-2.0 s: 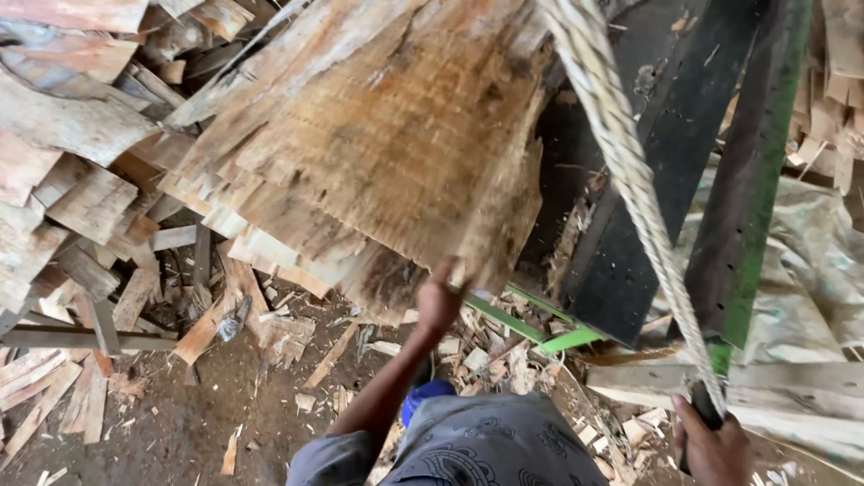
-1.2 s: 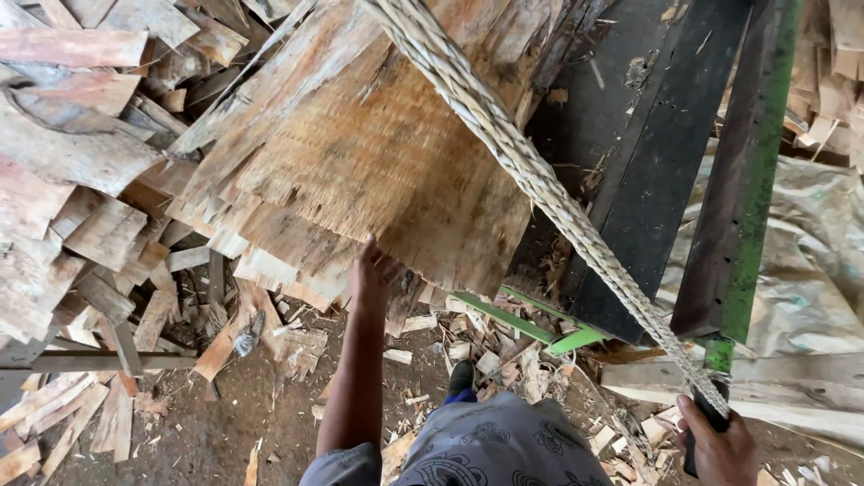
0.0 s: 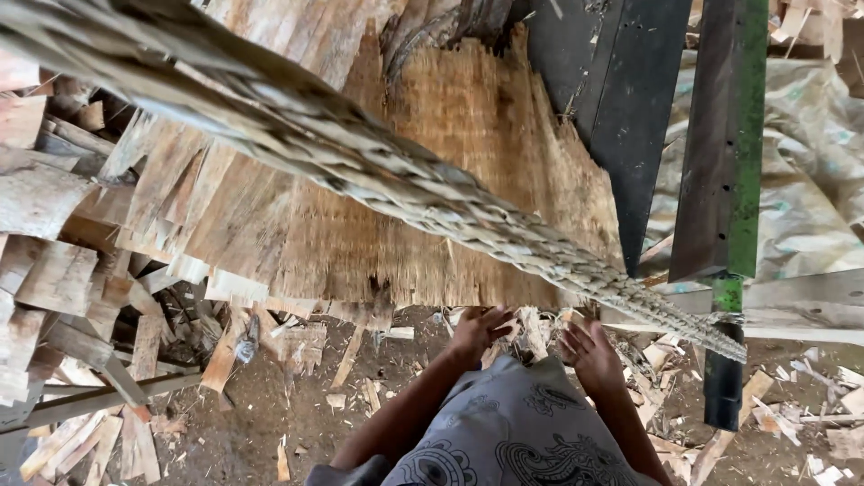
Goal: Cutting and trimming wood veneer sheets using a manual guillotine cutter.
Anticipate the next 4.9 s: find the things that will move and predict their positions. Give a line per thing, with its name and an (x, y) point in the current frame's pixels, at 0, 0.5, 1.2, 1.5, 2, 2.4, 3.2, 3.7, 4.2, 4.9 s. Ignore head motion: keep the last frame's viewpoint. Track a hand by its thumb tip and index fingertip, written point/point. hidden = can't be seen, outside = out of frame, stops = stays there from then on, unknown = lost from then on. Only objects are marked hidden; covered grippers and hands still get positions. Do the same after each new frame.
orange-brown wood veneer sheet: (452, 169) (438, 174) (508, 195) (505, 200) (497, 203) (499, 173) (540, 147) (546, 140) (536, 144) (520, 155)
green guillotine blade lever with black handle: (726, 175) (726, 175) (726, 175) (726, 175) (726, 175) (726, 175) (718, 169) (730, 170) (675, 180) (713, 175)
left hand: (496, 304)/(498, 304) (406, 319)/(414, 312) (342, 274)/(298, 267) (355, 280)/(321, 272) (463, 324)/(471, 327) (471, 292)/(478, 286) (531, 238)/(532, 230) (534, 223)/(531, 213) (533, 233)/(532, 224) (509, 258)/(510, 251)
right hand: (600, 326)/(581, 319) (556, 300)/(569, 295) (644, 289)/(650, 293) (641, 294)/(638, 303) (630, 338)/(630, 332) (720, 326)/(693, 326) (674, 348)/(693, 320) (693, 353)/(710, 328) (626, 355)/(651, 336) (699, 354)/(683, 324)

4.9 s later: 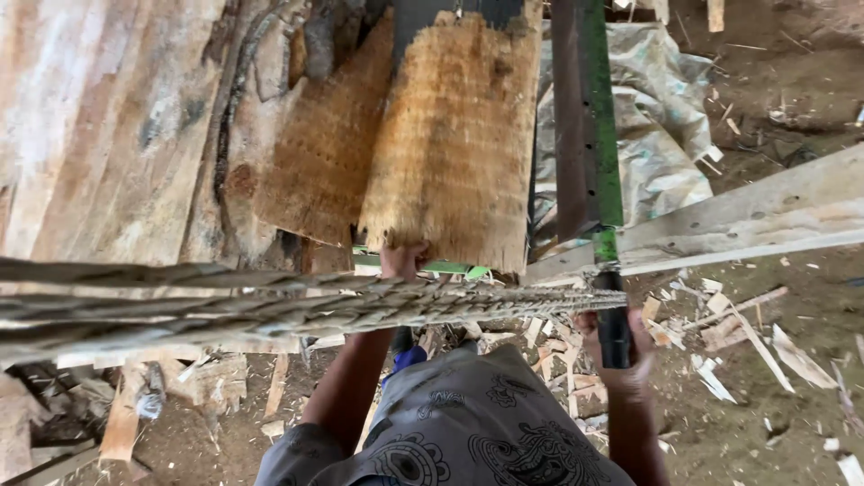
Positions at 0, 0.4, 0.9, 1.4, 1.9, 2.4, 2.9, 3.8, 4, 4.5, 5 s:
orange-brown wood veneer sheet: (416, 146) (433, 184) (463, 174) (466, 119) (475, 160) (482, 147) (403, 131) (480, 128) (472, 126) (482, 128) (483, 129)
green guillotine blade lever with black handle: (591, 142) (604, 145) (604, 145) (604, 145) (604, 145) (604, 145) (604, 145) (604, 145) (604, 145) (613, 135) (579, 163)
left hand: (428, 252)/(427, 245) (418, 310)/(413, 304) (461, 286)/(449, 255) (410, 234)/(418, 232) (416, 266)/(384, 245) (424, 224)/(423, 224) (347, 227)/(347, 213) (394, 217)/(396, 211) (405, 210)/(404, 208) (419, 190)/(420, 183) (420, 193)/(417, 194)
right hand: (608, 312)/(592, 285) (527, 298)/(531, 286) (518, 271)/(522, 263) (394, 287)/(403, 268) (494, 314)/(488, 306) (539, 288)/(529, 266) (525, 258)/(497, 244) (600, 275)/(584, 260) (670, 276)/(624, 267) (615, 315)/(624, 281) (562, 327)/(581, 304)

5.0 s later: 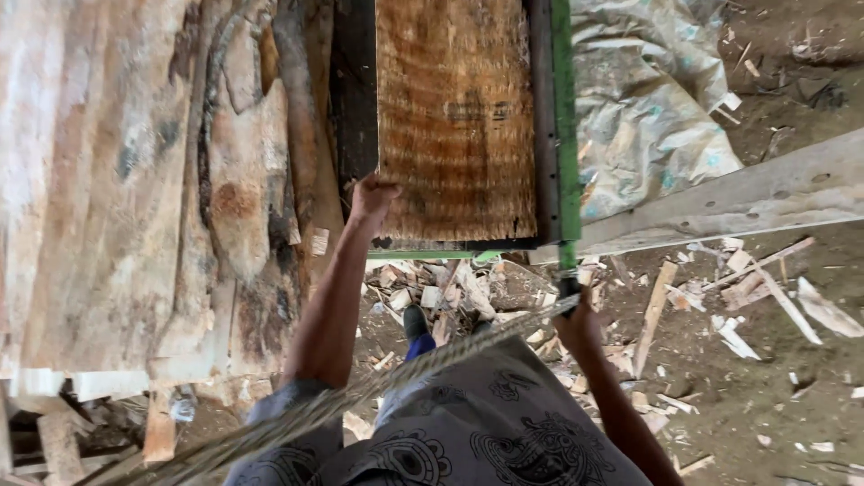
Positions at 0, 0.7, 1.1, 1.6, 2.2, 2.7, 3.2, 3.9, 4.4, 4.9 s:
orange-brown wood veneer sheet: (455, 115) (405, 170) (363, 171) (390, 151) (390, 122) (391, 129) (370, 135) (312, 196) (303, 187) (338, 167)
green guillotine blade lever with black handle: (559, 142) (572, 118) (579, 124) (570, 127) (574, 138) (595, 125) (543, 127) (571, 83) (579, 69) (559, 106)
left hand: (398, 192)/(395, 194) (309, 222)/(320, 209) (251, 129)/(252, 115) (316, 133)/(312, 135) (371, 184)/(365, 184) (367, 188)/(362, 189) (356, 193)/(360, 191) (267, 236)/(282, 234) (302, 242)/(298, 232) (332, 190)/(342, 177)
right hand: (560, 314)/(577, 288) (585, 315)/(600, 277) (601, 309)/(615, 274) (586, 309)/(607, 278) (588, 313)/(607, 278) (611, 304)/(626, 257) (559, 305)/(572, 285) (580, 281)/(588, 274) (591, 267)/(595, 262) (589, 281)/(587, 272)

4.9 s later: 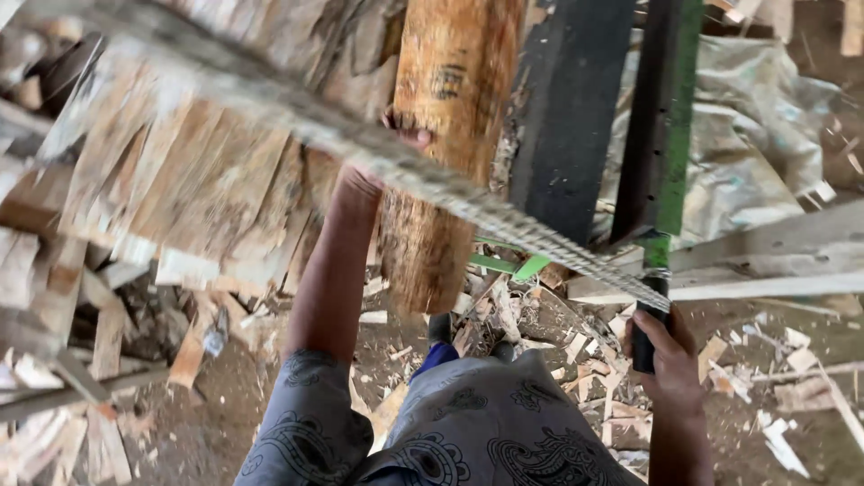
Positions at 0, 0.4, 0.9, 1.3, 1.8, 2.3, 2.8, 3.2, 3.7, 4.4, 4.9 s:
orange-brown wood veneer sheet: (445, 135) (533, 138) (550, 131) (558, 125) (556, 116) (547, 114) (502, 140) (510, 141) (481, 103) (424, 145) (413, 211)
green guillotine blade lever with black handle: (661, 142) (666, 149) (666, 144) (655, 151) (668, 140) (644, 155) (646, 172) (662, 170) (682, 184) (685, 183) (705, 194)
thin veneer offcut strip: hidden hidden hidden hidden hidden hidden hidden hidden (590, 210) (599, 116) (601, 150)
left hand: (436, 152)/(445, 146) (471, 144)/(461, 146) (488, 146)/(488, 132) (494, 142)/(493, 133) (487, 139)/(486, 126) (483, 136)/(484, 126) (451, 177)/(451, 169) (464, 173)/(462, 168) (458, 132)/(452, 119) (445, 212)/(455, 211) (440, 243)/(442, 246)
right hand: (644, 313)/(643, 306) (640, 327)/(642, 313) (630, 343)/(646, 322) (612, 338)/(635, 325) (633, 325)/(648, 307) (599, 332)/(617, 319) (604, 333)/(630, 323) (612, 331)/(641, 321) (630, 338)/(653, 329) (638, 335)/(661, 325) (606, 341)/(609, 331)

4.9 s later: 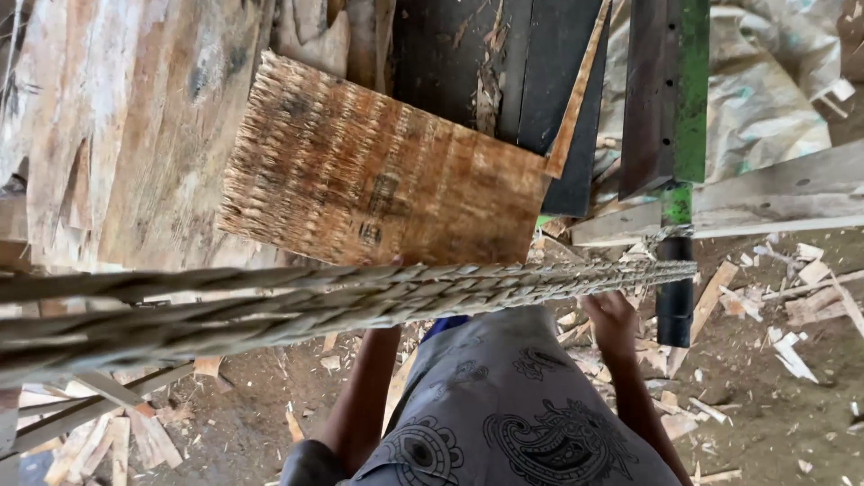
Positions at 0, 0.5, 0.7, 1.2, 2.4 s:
orange-brown wood veneer sheet: (385, 182) (418, 180) (414, 187) (390, 201) (97, 196)
thin veneer offcut strip: (578, 89) (603, 108) (592, 99) (530, 89) hidden
left hand: (417, 213)/(420, 215) (393, 258)/(398, 254) (390, 255)/(392, 251) (375, 254)/(370, 259) (34, 197)/(57, 178)
right hand: (598, 293)/(601, 283) (560, 193)/(595, 187) (567, 193)/(589, 187) (612, 212)/(623, 208) (486, 260)/(485, 256)

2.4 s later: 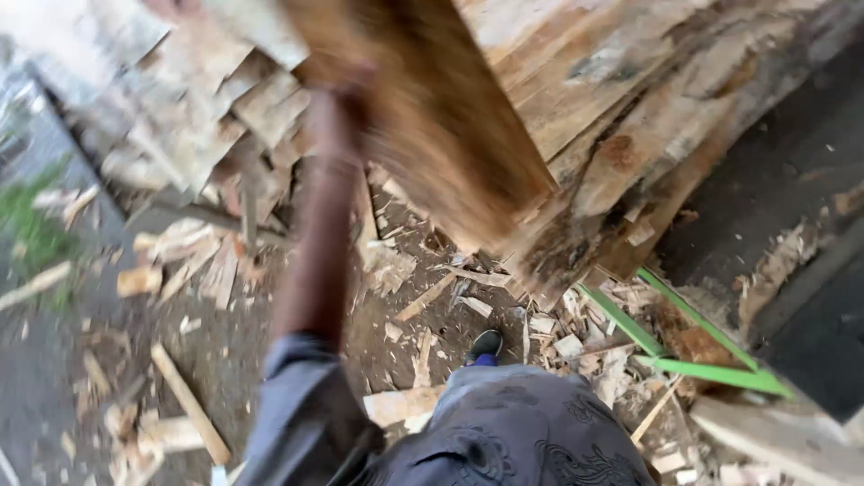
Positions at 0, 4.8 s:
right hand: (587, 343)/(586, 339) outside

